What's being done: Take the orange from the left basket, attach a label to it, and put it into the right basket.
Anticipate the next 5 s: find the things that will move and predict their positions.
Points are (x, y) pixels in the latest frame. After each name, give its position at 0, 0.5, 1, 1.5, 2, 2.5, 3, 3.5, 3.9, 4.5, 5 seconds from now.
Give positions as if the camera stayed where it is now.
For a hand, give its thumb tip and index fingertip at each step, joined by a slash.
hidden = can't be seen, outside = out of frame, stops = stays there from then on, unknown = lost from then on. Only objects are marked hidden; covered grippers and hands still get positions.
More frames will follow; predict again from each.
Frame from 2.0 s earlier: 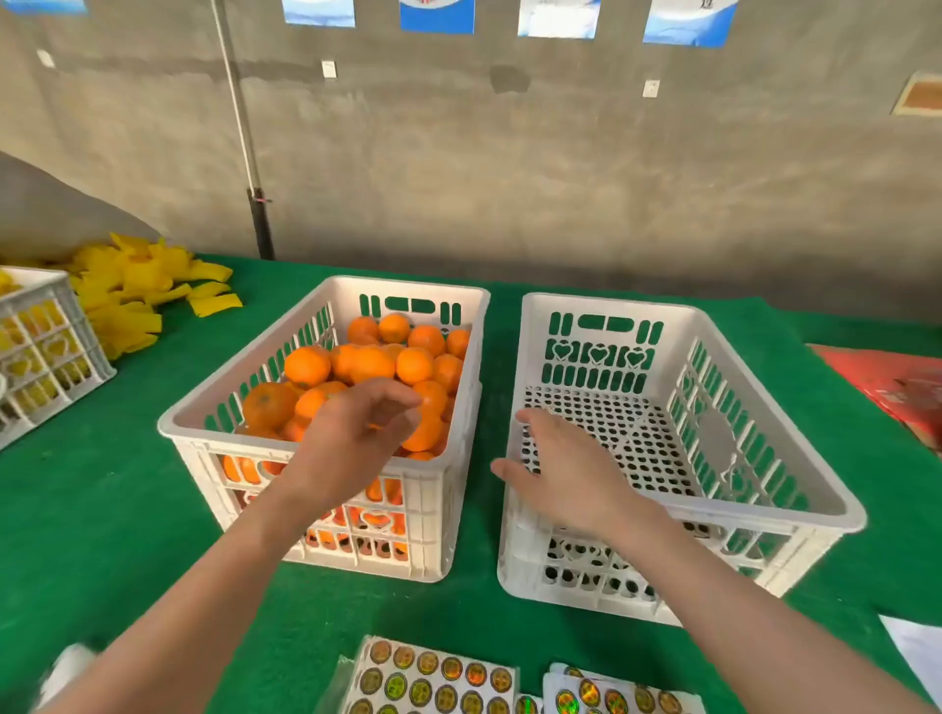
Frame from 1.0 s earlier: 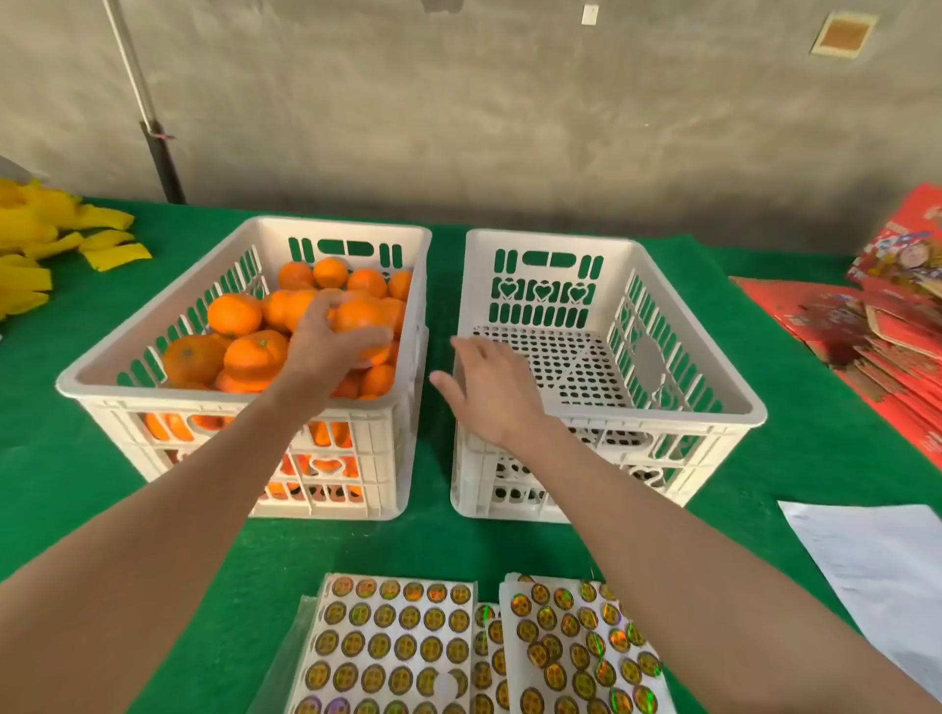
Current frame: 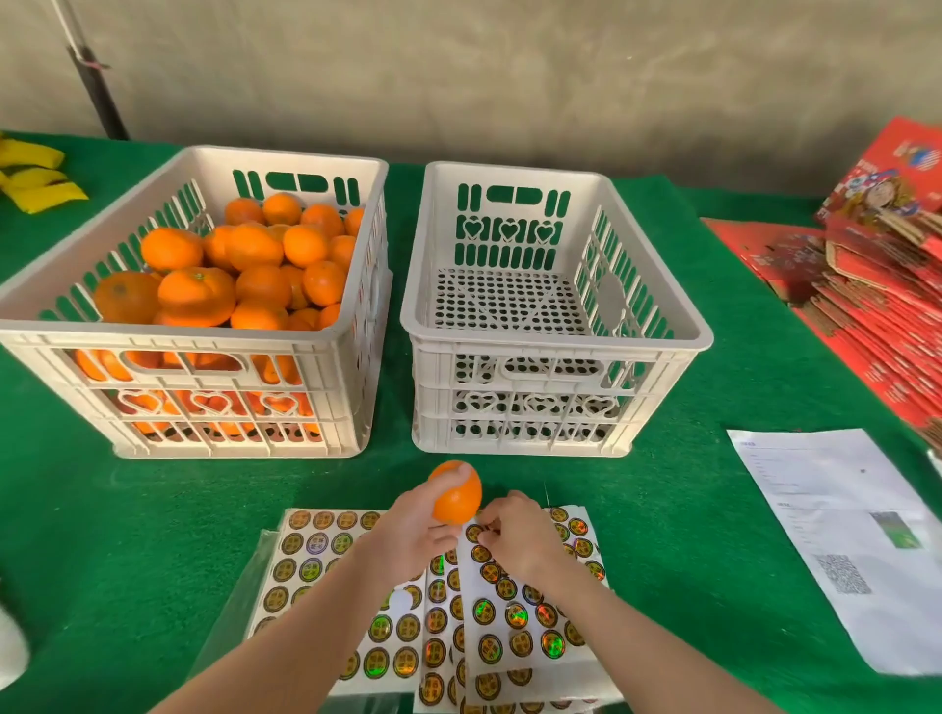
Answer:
orange: (455, 492) (471, 488) (456, 482) (461, 434) (432, 389) (429, 389) (404, 330) (484, 266) (515, 342) (482, 370) (482, 370)
sheet of holographic stickers: (527, 604) (535, 597) (522, 598) (524, 561) stops
round holographic sticker: hidden hidden (492, 508) (486, 461) (475, 385) (455, 403) (441, 364) (506, 268) hidden hidden hidden
left hand: (472, 471)/(451, 489) (492, 471)/(465, 481) (475, 472)/(458, 471) (479, 430)/(475, 412) (430, 347)/(462, 364) (426, 331)/(464, 367) (415, 286)/(464, 319) (343, 284)/(333, 317) (331, 291)/(323, 320) (317, 287)/(328, 280) (219, 307)/(207, 283)
right hand: (480, 527)/(476, 530) (478, 527)/(473, 520) (497, 504)/(499, 509) (458, 474)/(479, 391) (476, 387)/(478, 394) (455, 394)/(464, 403) (394, 396)/(418, 306) (496, 306)/(493, 260) (515, 363)/(512, 345) (388, 282)/(418, 294) (403, 331)/(422, 303)

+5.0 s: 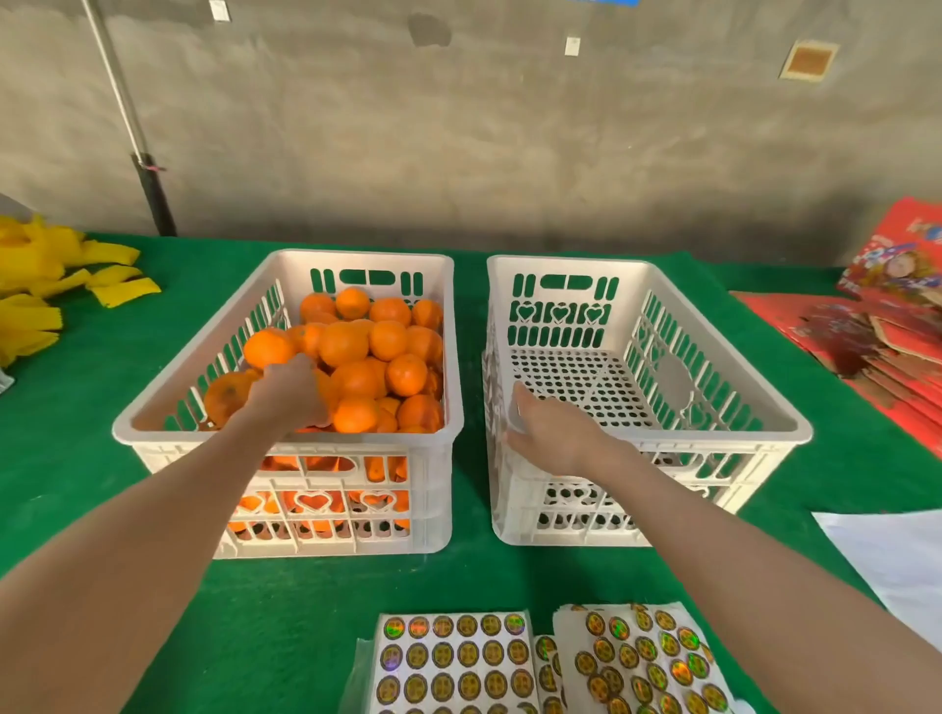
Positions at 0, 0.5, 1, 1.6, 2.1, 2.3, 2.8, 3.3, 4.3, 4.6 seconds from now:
orange: (312, 395) (475, 458) (553, 601) (590, 621) (610, 569) (598, 545) (584, 525) (622, 416) (625, 452) (647, 458)
sheet of holographic stickers: (636, 667) (636, 667) outside outside stops
round holographic sticker: hidden hidden hidden (616, 598) (627, 539) (616, 544) (587, 522) (574, 407) hidden hidden
left hand: (323, 405)/(310, 382) (502, 481)/(469, 427) (561, 596)/(546, 580) (597, 615)/(575, 596) (610, 573)/(573, 522) (570, 501)/(571, 499) (552, 481)/(563, 486) (530, 348)/(561, 366) (392, 400)/(402, 394) (367, 400)/(360, 366)
right hand: (504, 427)/(516, 397) (575, 576)/(560, 570) (592, 620)/(591, 609) (618, 598)/(620, 604) (629, 537)/(634, 541) (610, 533)/(623, 541) (581, 512)/(590, 507) (539, 433)/(553, 345) (606, 466)/(589, 430) (568, 351)/(562, 340)

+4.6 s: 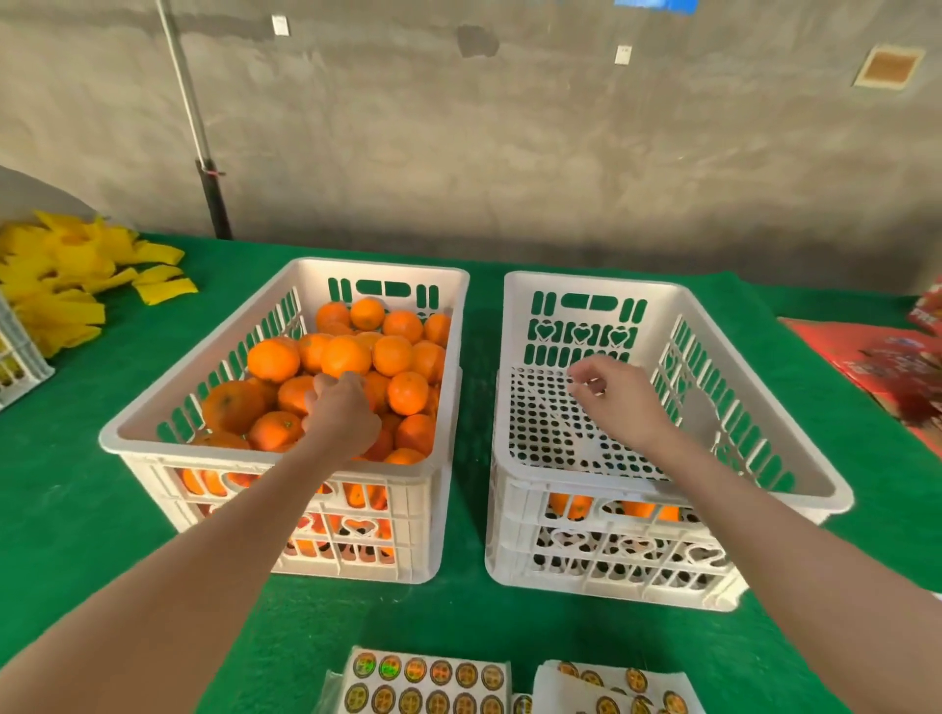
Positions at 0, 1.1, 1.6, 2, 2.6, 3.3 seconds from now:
orange: hidden (374, 364) (461, 569) (536, 665) (526, 645) (540, 579)
sheet of holographic stickers: (601, 696) (601, 696) outside outside outside outside
round holographic sticker: hidden hidden hidden hidden (575, 698) (606, 602)
left hand: (358, 419)/(355, 383) (407, 333)/(385, 340) (508, 617)/(489, 538) (572, 672)/(567, 666) (546, 620)/(578, 655) (584, 604)/(557, 562)
right hand: (572, 382)/(567, 370) (583, 664)/(577, 651) (563, 683)/(574, 695) (553, 647)/(555, 641) (580, 687)/(575, 684) (606, 601)/(604, 615)

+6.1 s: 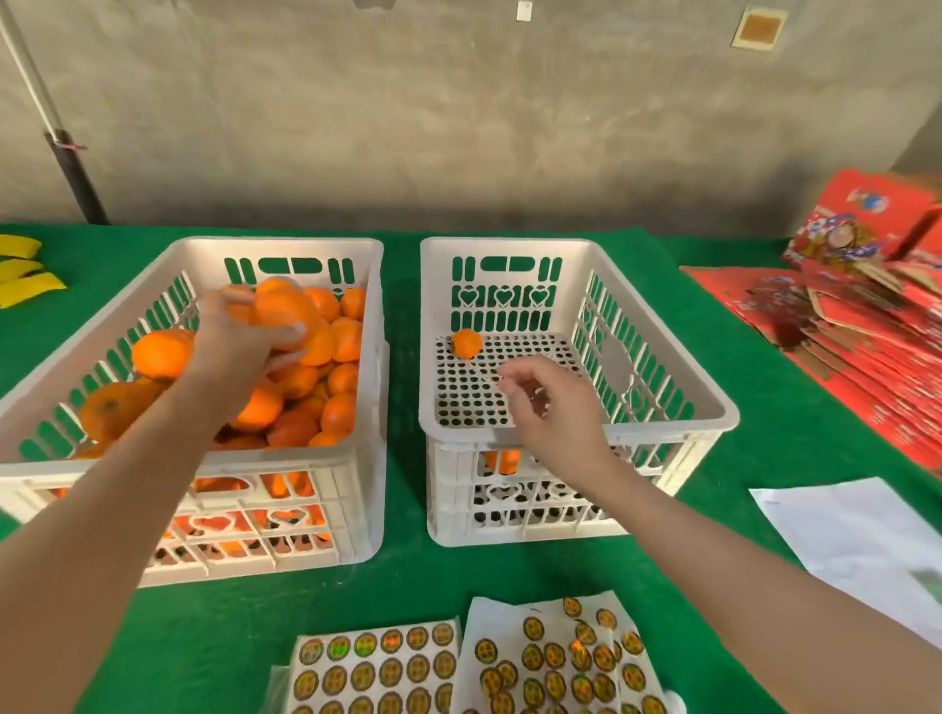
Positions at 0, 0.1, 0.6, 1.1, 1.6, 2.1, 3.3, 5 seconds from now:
orange: (284, 312) (271, 318) (401, 473) (489, 581) (481, 586) (480, 547) (478, 516) (481, 383)
sheet of holographic stickers: (537, 667) (537, 667) (533, 711) (510, 701) (506, 703) (510, 693) stops
round holographic sticker: hidden hidden hidden (542, 617) (537, 617) hidden (504, 534) (469, 369)
left hand: (305, 326)/(260, 294) (295, 329)/(236, 294) (463, 530)/(416, 452) (525, 612)/(513, 596) (510, 604)/(483, 618) (519, 607)/(500, 525) (470, 508)/(494, 494) unknown
right hand: (509, 382)/(496, 372) (507, 429)/(496, 424) (514, 615)/(523, 638) (522, 589)/(524, 591) (532, 613)/(529, 614) (511, 604)/(520, 504) (499, 526)/(527, 494) (489, 399)/(478, 394)

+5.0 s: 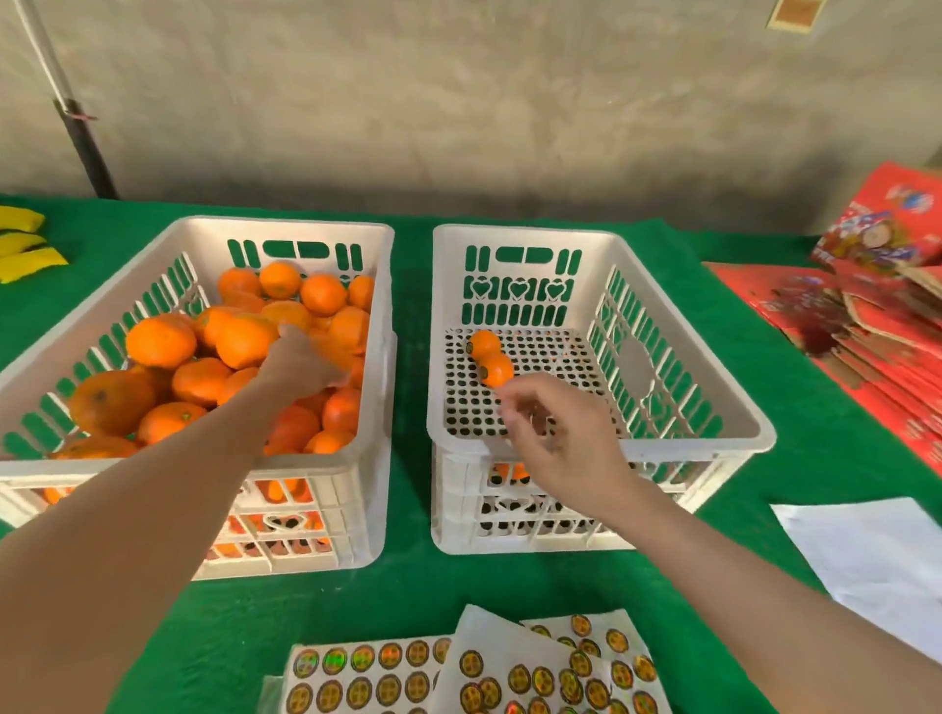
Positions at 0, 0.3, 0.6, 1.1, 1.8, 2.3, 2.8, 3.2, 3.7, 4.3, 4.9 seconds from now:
orange: hidden (312, 296) (412, 441) (498, 596) (486, 583) (486, 584) (487, 538) (481, 547) (474, 414) (538, 419) (516, 397)
sheet of holographic stickers: (523, 674) (523, 674) outside (528, 692) (524, 685) (512, 638) stops
round holographic sticker: hidden hidden hidden hidden (510, 632) (554, 567) (514, 571) (506, 508) (497, 421) (534, 413) hidden
right hand: (506, 408)/(494, 403) (509, 599)/(516, 607) (485, 633)/(508, 635) (528, 596)/(521, 581) (520, 630)/(518, 644) (560, 566)/(560, 581) (510, 563)/(524, 568) (490, 572)/(514, 546) (437, 482)/(463, 363) (558, 439)/(530, 398) (490, 350)/(479, 315)

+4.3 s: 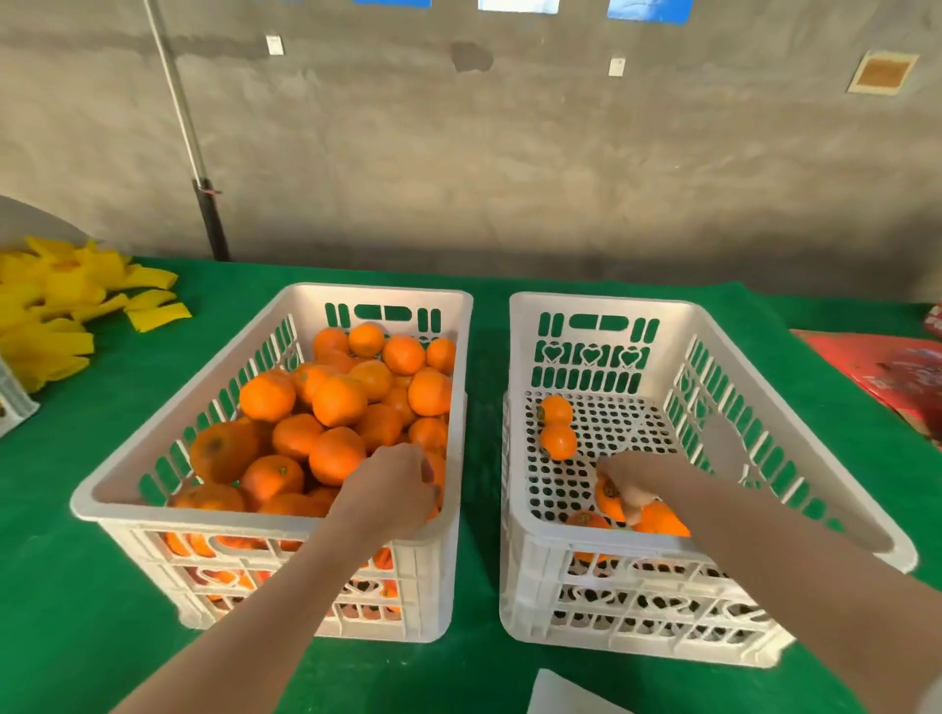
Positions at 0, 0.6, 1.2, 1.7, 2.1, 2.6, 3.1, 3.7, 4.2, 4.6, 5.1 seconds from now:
orange: (614, 496) (589, 470) stops
orange: (339, 399) (344, 394) (399, 393) (518, 654) outside outside (594, 705) (597, 707) (609, 682) (602, 656) (610, 673)
sheet of holographic stickers: (571, 698) (571, 698) (571, 698) outside outside outside outside outside outside stops
round holographic sticker: hidden hidden hidden hidden hidden hidden hidden outside (695, 699) (664, 712) (629, 695)
left hand: (428, 474)/(425, 476) (361, 410)/(336, 358) (427, 399)/(407, 351) (561, 710)/(532, 602) outside/(545, 683) outside/(625, 688) outside/(608, 652) outside/(624, 667) (648, 711)/(620, 629) (617, 638)/(614, 590) (640, 696)/(625, 598)
right hand: (637, 521)/(604, 472) (567, 423)/(556, 386) (592, 633)/(579, 631) outside/(643, 710) outside outside outside/(632, 712) outside (687, 700)/outside (660, 694)/outside (629, 684)/(643, 696)

